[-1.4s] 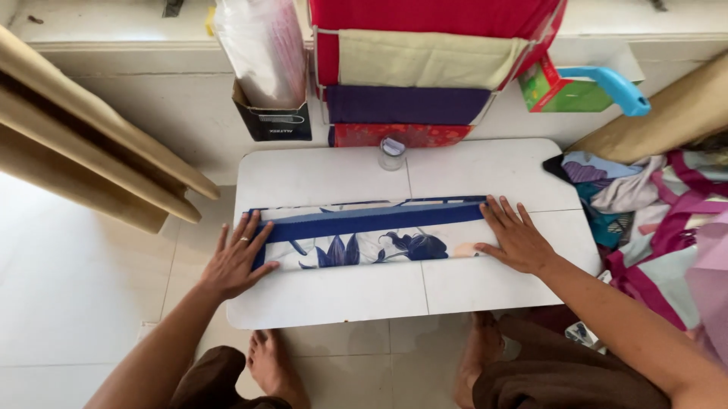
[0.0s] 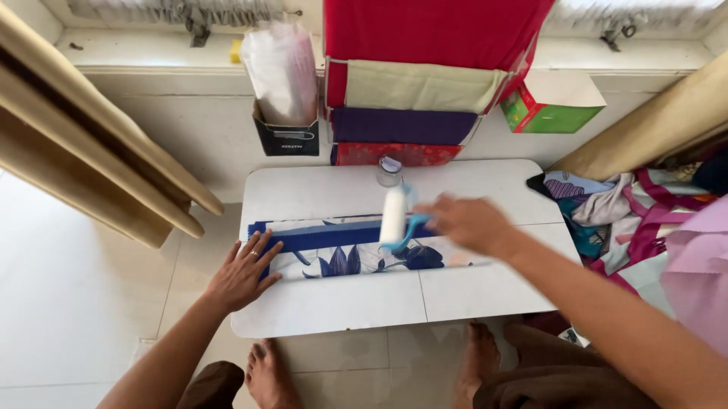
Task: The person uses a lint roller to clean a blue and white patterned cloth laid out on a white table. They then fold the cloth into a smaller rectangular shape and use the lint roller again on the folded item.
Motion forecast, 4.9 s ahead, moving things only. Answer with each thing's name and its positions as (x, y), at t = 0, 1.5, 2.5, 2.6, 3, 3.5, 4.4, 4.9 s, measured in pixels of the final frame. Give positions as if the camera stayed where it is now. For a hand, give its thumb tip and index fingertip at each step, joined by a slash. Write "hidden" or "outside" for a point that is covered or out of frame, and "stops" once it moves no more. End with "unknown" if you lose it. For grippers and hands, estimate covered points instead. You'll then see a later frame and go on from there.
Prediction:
lint roller with blue handle: (407, 220) (388, 246) (307, 250) (322, 250) (271, 254) (357, 246) (466, 240) (485, 251)
left hand: (282, 276)/(282, 244) (272, 284)/(267, 246) (253, 282)/(256, 251) (252, 282)/(256, 252) (251, 285)/(246, 249) (263, 279)/(269, 259) (290, 272)/(288, 237) (291, 273)/(287, 236)
right hand: (431, 220)/(420, 210) (400, 247)/(386, 241) (317, 250)/(301, 242) (332, 249)/(315, 242) (282, 252)/(264, 245) (366, 248)/(353, 240) (482, 238)/(469, 232) (510, 251)/(508, 250)

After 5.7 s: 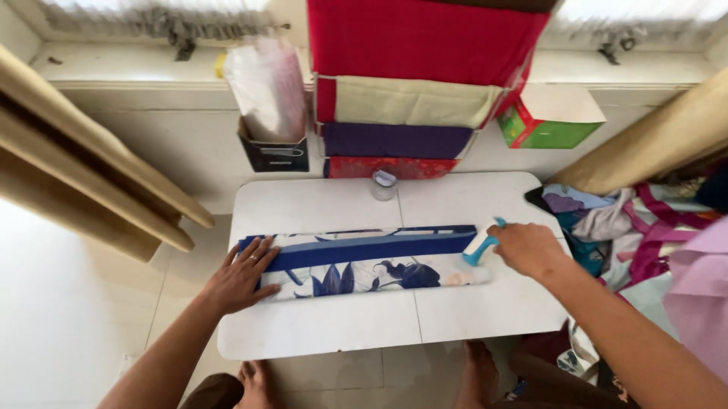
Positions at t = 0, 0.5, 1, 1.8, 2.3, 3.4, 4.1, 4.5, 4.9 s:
lint roller with blue handle: (487, 242) (416, 236) (301, 237) (360, 233) (401, 213) (402, 219) (407, 230) (366, 274) (272, 281)
left hand: (281, 289)/(278, 250) (270, 295)/(273, 257) (248, 291)/(246, 256) (261, 257)/(260, 237) (262, 254)/(260, 241) (262, 259)/(260, 243) (258, 251)/(256, 238) (253, 247)/(257, 239) (244, 254)/(262, 249)
right hand: (499, 246)/(494, 233) (433, 238)/(418, 226) (316, 235)/(305, 227) (376, 230)/(362, 215) (422, 220)/(408, 200) (421, 225)/(410, 207) (426, 232)/(412, 216) (388, 278)/(370, 267) (288, 285)/(271, 275)

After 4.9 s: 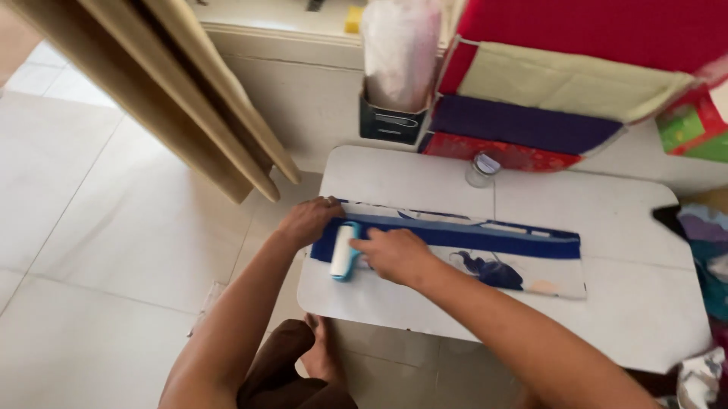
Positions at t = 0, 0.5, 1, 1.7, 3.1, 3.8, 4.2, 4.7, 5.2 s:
lint roller with blue handle: (351, 251) (404, 261) (590, 285) (414, 234) (341, 228) (504, 222) (517, 212) (511, 225) (444, 257)
left hand: (326, 219)/(343, 217) (330, 230)/(340, 219) (340, 262)/(343, 215) (317, 228)/(318, 216) (294, 217)/(294, 209) (345, 227)/(349, 212) (342, 215)/(343, 211) (341, 215)/(335, 206) (355, 251)/(357, 229)
right hand: (366, 259)/(351, 246) (421, 267)/(407, 258) (614, 292)/(587, 273) (430, 236)/(414, 225) (358, 234)/(346, 217) (526, 234)/(515, 211) (540, 224)/(531, 201) (531, 232)/(519, 212) (460, 264)/(449, 250)

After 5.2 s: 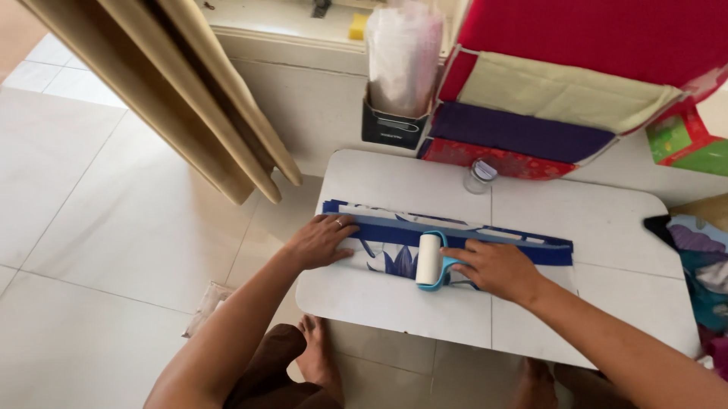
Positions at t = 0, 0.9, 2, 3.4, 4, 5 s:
lint roller with blue handle: (439, 260) (351, 231) (547, 254) (456, 274) (347, 249) (564, 288)
left hand: (352, 252)/(355, 231) (311, 214)/(319, 207) (325, 247)/(336, 222) (321, 235)/(340, 227) (310, 233)/(337, 221) (365, 255)/(365, 243)
right hand: (455, 267)/(444, 254) (365, 237)/(353, 225) (569, 255)/(552, 246) (474, 286)/(459, 267) (360, 257)/(351, 240) (586, 299)/(572, 275)

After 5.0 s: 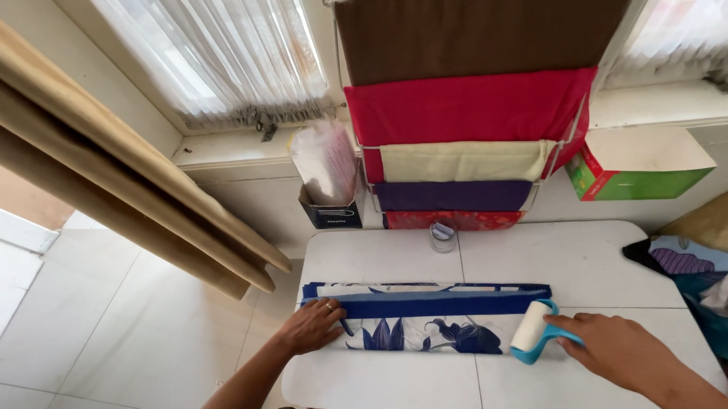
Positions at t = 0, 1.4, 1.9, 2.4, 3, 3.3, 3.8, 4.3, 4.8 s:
lint roller with blue handle: (539, 332) (522, 273) (391, 311) (299, 307) (458, 326) (604, 321) (632, 148) (654, 168) (654, 168)
left hand: (343, 328)/(344, 315) (337, 327)/(338, 310) (304, 310)/(302, 300) (272, 311)/(275, 302) (328, 336)/(327, 318) (325, 352)/(332, 330) (309, 337)/(330, 321) (309, 340)/(320, 325) (312, 333)/(312, 332)
right hand: (561, 341)/(546, 316) (536, 290)/(529, 270) (406, 317)/(394, 305) (312, 304)/(299, 296) (479, 327)/(458, 317) (640, 338)/(614, 308) (647, 166)/(669, 134) (547, 367)/(532, 331) (558, 355)/(561, 348)

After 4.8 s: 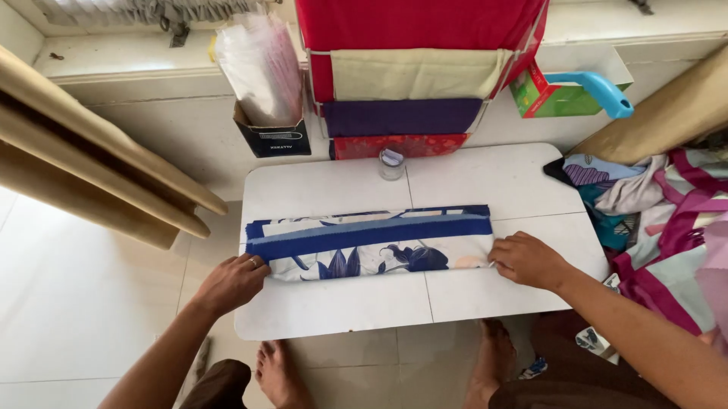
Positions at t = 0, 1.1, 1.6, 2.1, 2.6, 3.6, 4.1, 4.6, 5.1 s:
blue and white floral cloth: (371, 243) (377, 243) (372, 241) (407, 243) (395, 249) (375, 256) stops
lint roller with blue handle: (591, 89) (591, 89) (591, 89) (591, 89) (591, 89) (591, 89) (591, 89) (561, 82) (605, 32)
left hand: (262, 276)/(263, 276) (392, 259)/(379, 238) (400, 233)/(396, 208) (431, 217)/(415, 198) (364, 210)/(407, 213) (370, 257)/(364, 236) (348, 279)/(330, 226) (305, 295)/(322, 248) (320, 285)/(321, 258)
right hand: (493, 267)/(496, 261) (482, 225)/(488, 220) (484, 225)/(486, 221) (520, 197)/(526, 179) (412, 234)/(411, 184) (399, 266)/(399, 227) (418, 257)/(422, 212) (553, 94)/(611, 43) (627, 61)/(642, 25)

